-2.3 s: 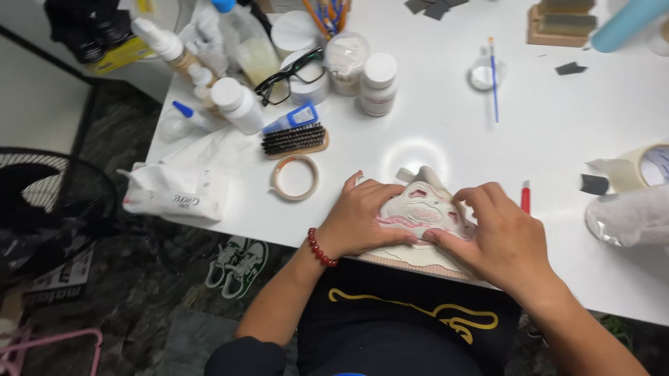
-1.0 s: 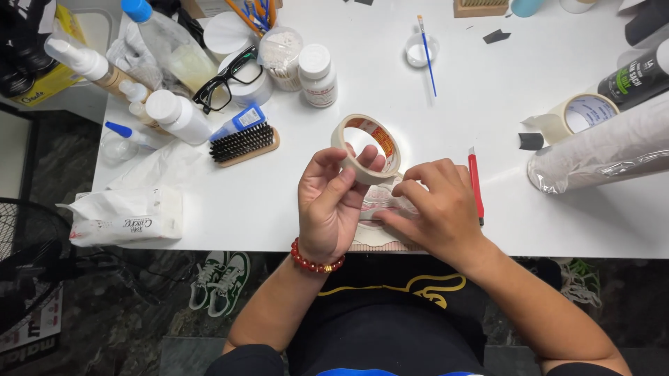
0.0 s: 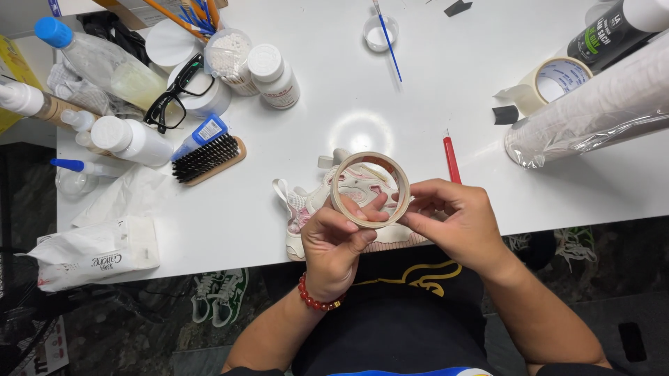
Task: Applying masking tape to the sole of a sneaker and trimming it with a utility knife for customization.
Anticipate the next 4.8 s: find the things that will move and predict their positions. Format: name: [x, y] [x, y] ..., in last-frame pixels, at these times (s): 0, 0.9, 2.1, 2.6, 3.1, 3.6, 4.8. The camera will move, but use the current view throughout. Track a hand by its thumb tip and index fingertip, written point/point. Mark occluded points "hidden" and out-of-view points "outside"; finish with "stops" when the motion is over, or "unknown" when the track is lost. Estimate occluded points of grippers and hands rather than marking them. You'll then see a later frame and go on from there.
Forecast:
narrow masking tape roll: [369, 190] [387, 203] [375, 315] [363, 308] [324, 314] [306, 302] [326, 253]
left hand: [371, 234]/[356, 231] [372, 251]/[382, 232] [368, 342]/[352, 318] [361, 335]/[329, 317] [323, 351]/[312, 317] [326, 320]/[320, 283] [348, 263]/[357, 216]
right hand: [405, 215]/[400, 192] [444, 207]/[442, 204] [412, 294]/[414, 289] [439, 287]/[444, 289] [443, 283]/[448, 284] [412, 254]/[407, 244] [422, 216]/[422, 216]

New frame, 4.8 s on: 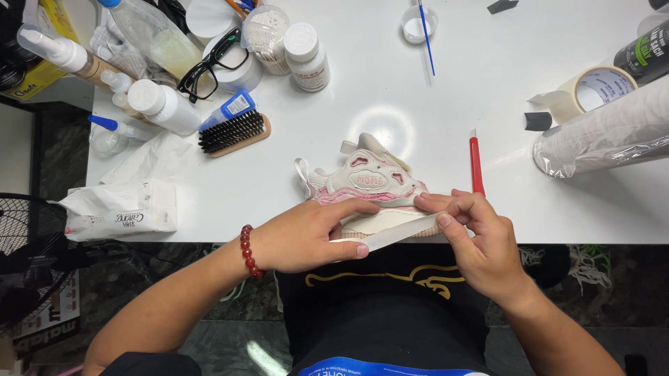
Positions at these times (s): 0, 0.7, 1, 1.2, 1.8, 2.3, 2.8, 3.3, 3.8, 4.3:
white and pink sneaker: [378, 195] [376, 193] [378, 193] [377, 192] [380, 189] [379, 186] [382, 188] [383, 189] [384, 187] [386, 183]
narrow masking tape roll: [343, 240] [340, 240] [337, 239] [327, 239] [321, 259] [321, 263] [334, 220] [341, 231] hidden hidden
left hand: [364, 253]/[377, 208] [355, 256]/[368, 210] [351, 250]/[366, 208] [339, 242]/[360, 208] [362, 258]/[374, 214] [352, 257]/[357, 229] [341, 240]/[362, 200] [346, 246]/[396, 185] [355, 231]/[396, 198] [373, 224]/[398, 194]
right hand: [443, 216]/[443, 216] [436, 219]/[448, 208] [420, 216]/[410, 202] [421, 215]/[415, 208] [416, 206]/[420, 203] [417, 205]/[420, 200] [418, 203]/[419, 193] [422, 197]/[421, 191] [428, 196]/[426, 190] [431, 193]/[433, 192]

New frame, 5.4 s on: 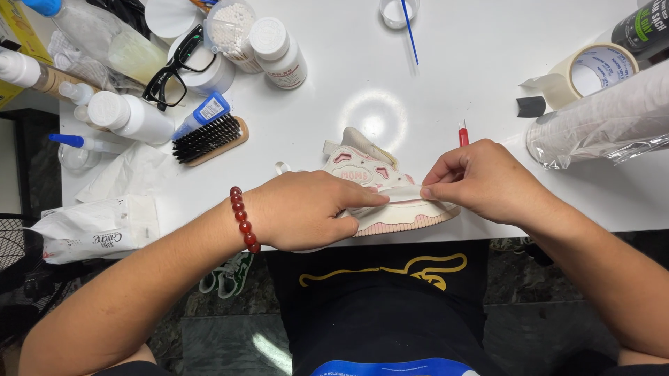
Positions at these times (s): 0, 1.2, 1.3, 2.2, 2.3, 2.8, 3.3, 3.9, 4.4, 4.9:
white and pink sneaker: [374, 186] [378, 191] [379, 191] [375, 193] [374, 193] [372, 197] [368, 198] [363, 196] [361, 199] [358, 200]
narrow masking tape roll: [311, 245] hidden hidden [317, 255] [317, 256] [320, 248] [324, 236] [320, 233] [308, 227] [300, 231]
left hand: [349, 223]/[385, 202] [355, 236]/[381, 206] [354, 236]/[379, 206] [354, 236]/[375, 208] [354, 236]/[373, 208] [355, 236]/[361, 218] [336, 248]/[343, 221] [338, 248]/[338, 216] [326, 231]/[327, 214] [315, 239]/[328, 214]
right hand: [421, 192]/[428, 191] [419, 204]/[434, 181] [422, 204]/[422, 178] [408, 242]/[405, 201] [407, 242]/[396, 203] [414, 248]/[386, 211] [413, 246]/[376, 210] [414, 243]/[358, 210] [412, 246]/[360, 213] [422, 247]/[353, 214]

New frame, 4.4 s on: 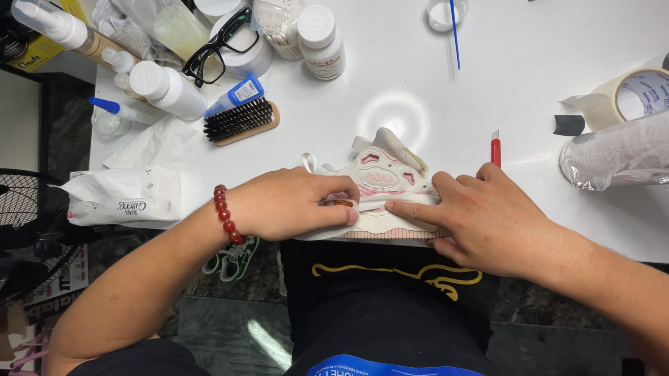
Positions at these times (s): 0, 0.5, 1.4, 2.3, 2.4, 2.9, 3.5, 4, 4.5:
white and pink sneaker: [389, 191] [389, 192] [396, 217] [392, 211] stops
narrow masking tape roll: [334, 211] [327, 214] [326, 240] [313, 199] [310, 199] [300, 188] [290, 182] [289, 182] [290, 175]
left hand: [354, 217]/[352, 202] [343, 223]/[354, 202] [336, 267]/[343, 214] [325, 206]/[321, 188] [322, 206]/[317, 188] [313, 195]/[283, 193] [312, 197]/[270, 171] [313, 195]/[266, 168] [313, 188]/[267, 163]
right hand: [433, 244]/[385, 206] [444, 247]/[377, 206] [360, 213]/[359, 185] [364, 200]/[360, 183] [363, 199]/[357, 182] [375, 197]/[336, 179] [371, 197]/[345, 183] [382, 202]/[339, 204] [377, 209]/[353, 204]

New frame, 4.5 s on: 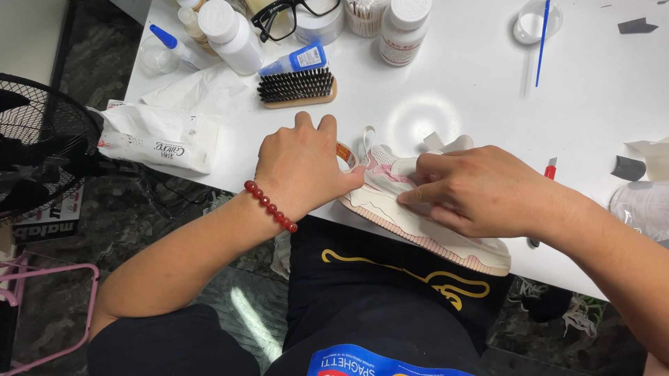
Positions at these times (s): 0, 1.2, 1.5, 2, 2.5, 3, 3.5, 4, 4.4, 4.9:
white and pink sneaker: [423, 219] [426, 213] [426, 218] [433, 222] [437, 214] [437, 214] [435, 221] [435, 216] [433, 216] [426, 216]
narrow masking tape roll: [341, 157] [341, 149] [336, 146] [340, 151] [345, 152] [348, 153] [352, 159] [342, 149] [343, 147] [341, 142]
red utility knife: [548, 178] [548, 178] [548, 178] [548, 178] [562, 196] [476, 182] [388, 173] [394, 164] [397, 164] [402, 156]
left hand: [362, 175]/[318, 138] [367, 164]/[324, 147] [364, 166]/[326, 119] [383, 174]/[331, 115] [382, 179]/[332, 117] [378, 171]/[349, 123] [379, 172]/[356, 132] [375, 165]/[361, 144] [374, 165]/[361, 147] [374, 160]/[360, 145]
right hand: [424, 212]/[399, 201] [375, 182]/[381, 159] [375, 188]/[381, 155] [392, 191]/[392, 150] [542, 209]/[565, 190] [499, 187]/[489, 168] [421, 181]/[400, 170] [429, 169]/[407, 161] [432, 170]/[410, 159] [441, 165]/[418, 152]

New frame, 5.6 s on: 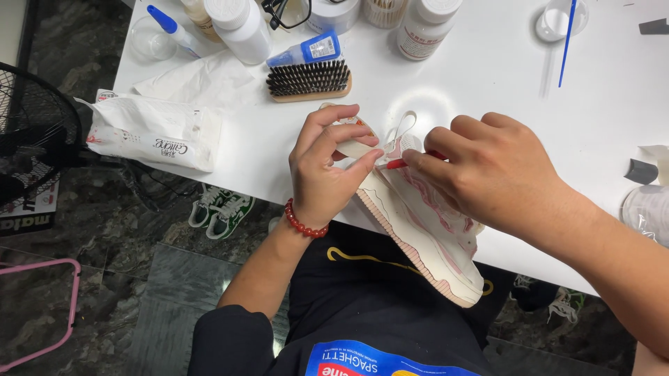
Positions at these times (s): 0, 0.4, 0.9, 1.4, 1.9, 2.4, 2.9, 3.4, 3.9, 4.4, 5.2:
white and pink sneaker: [426, 217] [425, 214] [422, 217] [416, 216] [422, 206] [412, 204] [414, 203] [419, 211] [432, 219] [466, 160] [441, 142]
narrow masking tape roll: [347, 132] [345, 133] [340, 131] [306, 124] [289, 134] [275, 112] [262, 120] [267, 133] stops
red utility knife: [402, 163] [401, 161] [396, 158] [396, 157] [499, 180] [489, 148] [493, 150] [496, 260] [530, 288] [612, 179] [582, 149]
left hand: [379, 152]/[366, 129] [378, 153]/[365, 130] [373, 148]/[359, 135] [345, 135]/[329, 130] [292, 127]/[292, 115] [275, 128]/[266, 99] [293, 151]/[271, 106] [392, 198]/[356, 129] [411, 223]/[375, 159] [384, 163]/[375, 150] [391, 161]/[363, 137]
right hand: [434, 170]/[414, 157] [432, 169]/[412, 156] [424, 172]/[407, 153] [422, 170]/[405, 149] [474, 187]/[484, 165] [457, 167]/[455, 144] [459, 163]/[457, 149] [481, 263]/[483, 237] [502, 270]/[497, 245] [586, 161]/[558, 142] [552, 135]/[523, 127]

